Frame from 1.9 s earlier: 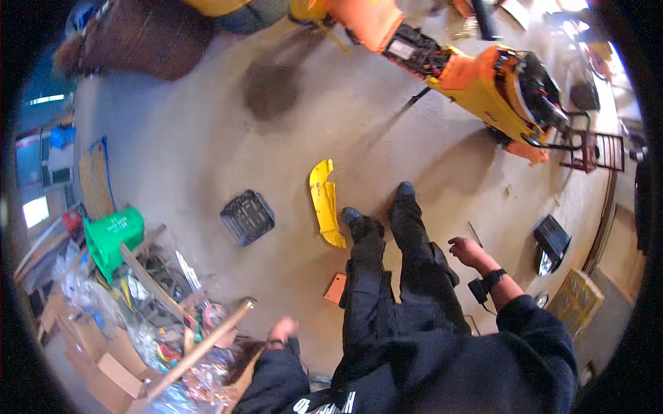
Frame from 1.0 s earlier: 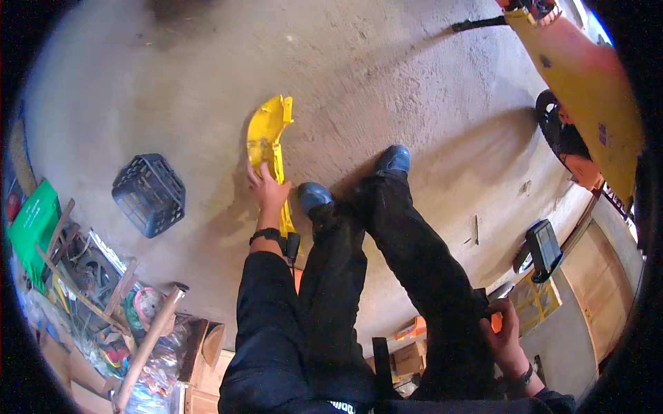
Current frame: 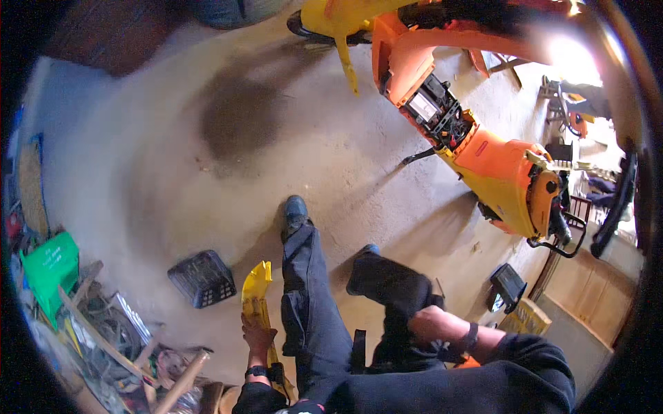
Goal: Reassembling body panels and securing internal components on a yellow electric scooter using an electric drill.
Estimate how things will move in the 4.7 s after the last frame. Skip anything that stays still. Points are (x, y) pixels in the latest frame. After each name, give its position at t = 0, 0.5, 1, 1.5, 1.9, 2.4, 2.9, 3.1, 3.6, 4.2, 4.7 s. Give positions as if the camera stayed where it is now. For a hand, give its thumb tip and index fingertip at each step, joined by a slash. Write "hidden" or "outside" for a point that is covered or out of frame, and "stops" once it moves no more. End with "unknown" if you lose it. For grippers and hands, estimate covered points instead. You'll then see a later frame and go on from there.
long yellow trim panel with slots: (260, 323) (253, 208) (347, 180) (371, 177) (380, 177) (379, 178) (372, 169) (376, 168) (389, 145) (386, 133) (402, 134)
curved yellow plastic cover: (252, 310) (250, 198) (385, 186) (392, 204) (395, 208) (396, 207) (410, 212) (413, 215) (429, 238) stops
left hand: (276, 329)/(256, 311) (243, 232)/(244, 206) (354, 200)/(366, 191) (379, 199)/(384, 199) (382, 199)/(390, 193) (388, 198)/(394, 195) (373, 184)/(377, 179) (378, 180)/(383, 174) (413, 153)/(418, 142) (421, 135)/(423, 133) (382, 115)/(367, 109)
right hand: (407, 336)/(413, 332) (309, 339)/(315, 337) (361, 225)/(357, 222) (390, 220)/(389, 214) (393, 221)/(395, 215) (397, 223)/(404, 222) (412, 236)/(416, 235) (413, 236)/(419, 234) (434, 152)/(429, 146) (440, 139)/(429, 136) (443, 136)/(433, 133)

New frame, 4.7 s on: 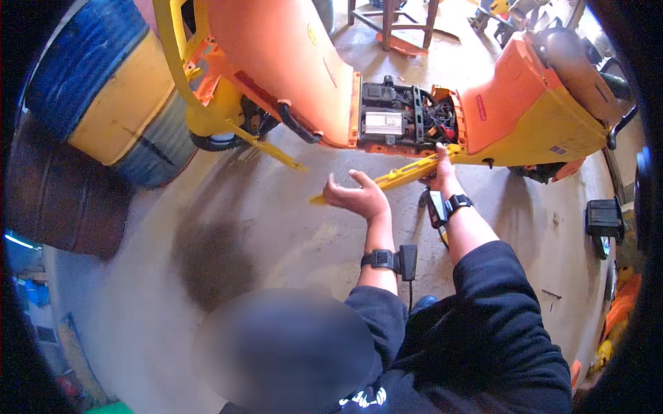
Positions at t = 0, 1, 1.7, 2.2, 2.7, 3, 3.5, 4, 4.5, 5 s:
long yellow trim panel with slots: (392, 178) (377, 152) (383, 154) (384, 153) (386, 154) (378, 151) (385, 154) stops
left hand: (350, 173)/(326, 179) (339, 140)/(316, 142) (344, 144)/(318, 150) (347, 142)/(322, 146) (367, 144)/(329, 146) (352, 141)/(325, 137) (348, 142)/(339, 139) stops
right hand: (437, 143)/(427, 151) (438, 136)/(421, 143) (436, 137)/(422, 144) (438, 136)/(425, 144) (439, 139)/(427, 144) (431, 134)/(416, 140) (437, 138)/(425, 143) stops

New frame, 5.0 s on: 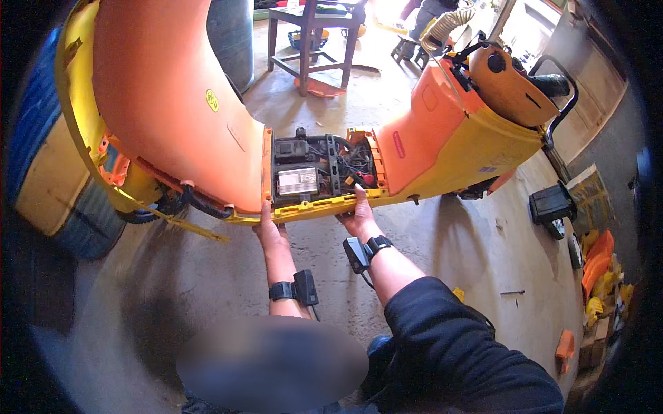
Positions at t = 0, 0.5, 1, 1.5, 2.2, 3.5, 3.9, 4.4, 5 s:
long yellow trim panel with slots: (305, 210) (308, 209) (298, 210) (307, 209) (302, 210) (295, 208) (289, 211) (306, 205) (305, 207)
left hand: (268, 203)/(254, 201) (272, 201)/(268, 197) (259, 195)/(225, 200) (266, 195)/(235, 200) (257, 196)/(223, 200) (300, 199)/(294, 199) (293, 202)/(293, 201) (296, 195)/(295, 197) (302, 197)/(303, 200)
right hand: (358, 184)/(349, 186) (364, 182)/(353, 186) (364, 179)/(349, 185) (367, 181)/(353, 186) (361, 180)/(352, 185) (362, 180)/(352, 186) (352, 184)/(341, 188) (347, 192)/(343, 199) (535, 79)/(532, 74)

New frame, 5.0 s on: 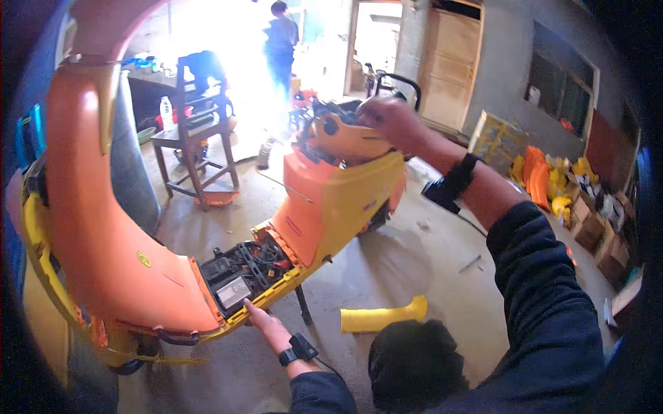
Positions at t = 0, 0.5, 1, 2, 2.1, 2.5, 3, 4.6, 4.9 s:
curved yellow plastic cover: (383, 318) (383, 318) (383, 318) (383, 318) (383, 318) (377, 314) (365, 327) (305, 333) (305, 333)
blue cordless drill: hidden (387, 98) (405, 92) (328, 385) (329, 384) (339, 370) stops
yellow helmet with black lining: (350, 132) (350, 132) (350, 132) hidden hidden hidden hidden (332, 137) (374, 121)
left hand: (245, 300)/(247, 302) (247, 298)/(249, 296) (252, 295)/(261, 291) (239, 300)/(247, 298) (238, 300)/(245, 298) (242, 297)/(248, 296) (240, 298)/(246, 296) (248, 300)/(254, 299) (249, 296)/(257, 297)
right hand: (363, 119)/(361, 115) (379, 114)/(379, 113) (429, 114)/(422, 91) (344, 396)/(335, 387) (339, 392)/(333, 388) (379, 329)/(372, 300) (373, 340)/(353, 321) (351, 148)/(356, 138) (402, 152)/(405, 135)

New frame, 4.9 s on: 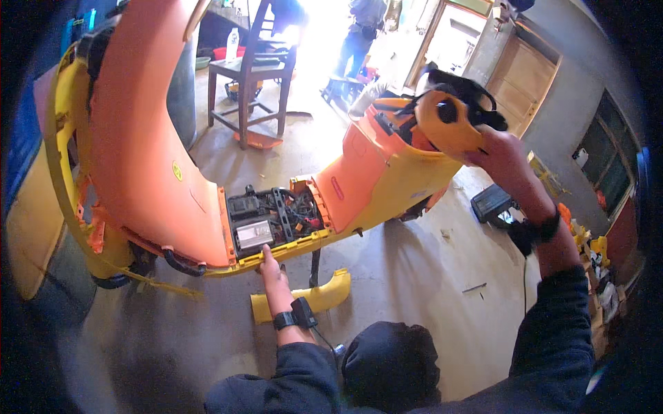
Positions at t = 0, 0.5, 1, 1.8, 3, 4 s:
yellow helmet with black lining: (454, 116) (475, 256) (400, 297) (394, 306) stops
left hand: (263, 246)/(270, 249) (255, 245)/(259, 246) (250, 244)/(258, 246) (246, 242)/(254, 245) (257, 246)/(262, 248) (288, 243)/(275, 243)
right hand: (471, 153)/(477, 139) (477, 311)/(483, 300) (404, 331)/(400, 323) (399, 310)/(398, 308) (396, 312)/(396, 313) (352, 231)/(350, 226)

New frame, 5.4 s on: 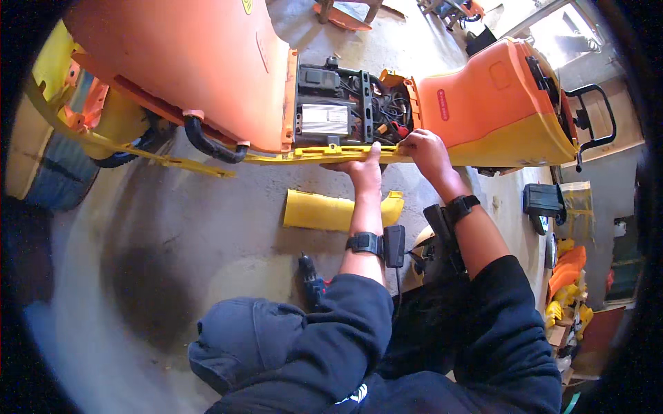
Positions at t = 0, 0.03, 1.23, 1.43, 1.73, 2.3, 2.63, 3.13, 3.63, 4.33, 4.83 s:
long yellow trim panel with slots: (326, 155) (326, 154) (323, 155) (321, 155) (321, 154) (325, 153) (328, 153) (317, 153) (318, 153) (311, 155) (318, 153)
left hand: (377, 147)/(326, 155) (377, 147)/(327, 155) (371, 143)/(355, 141) (368, 143)/(354, 142) (369, 143)/(358, 141) (371, 143)/(353, 139) (376, 144)/(360, 140) (363, 143)/(351, 141) stops

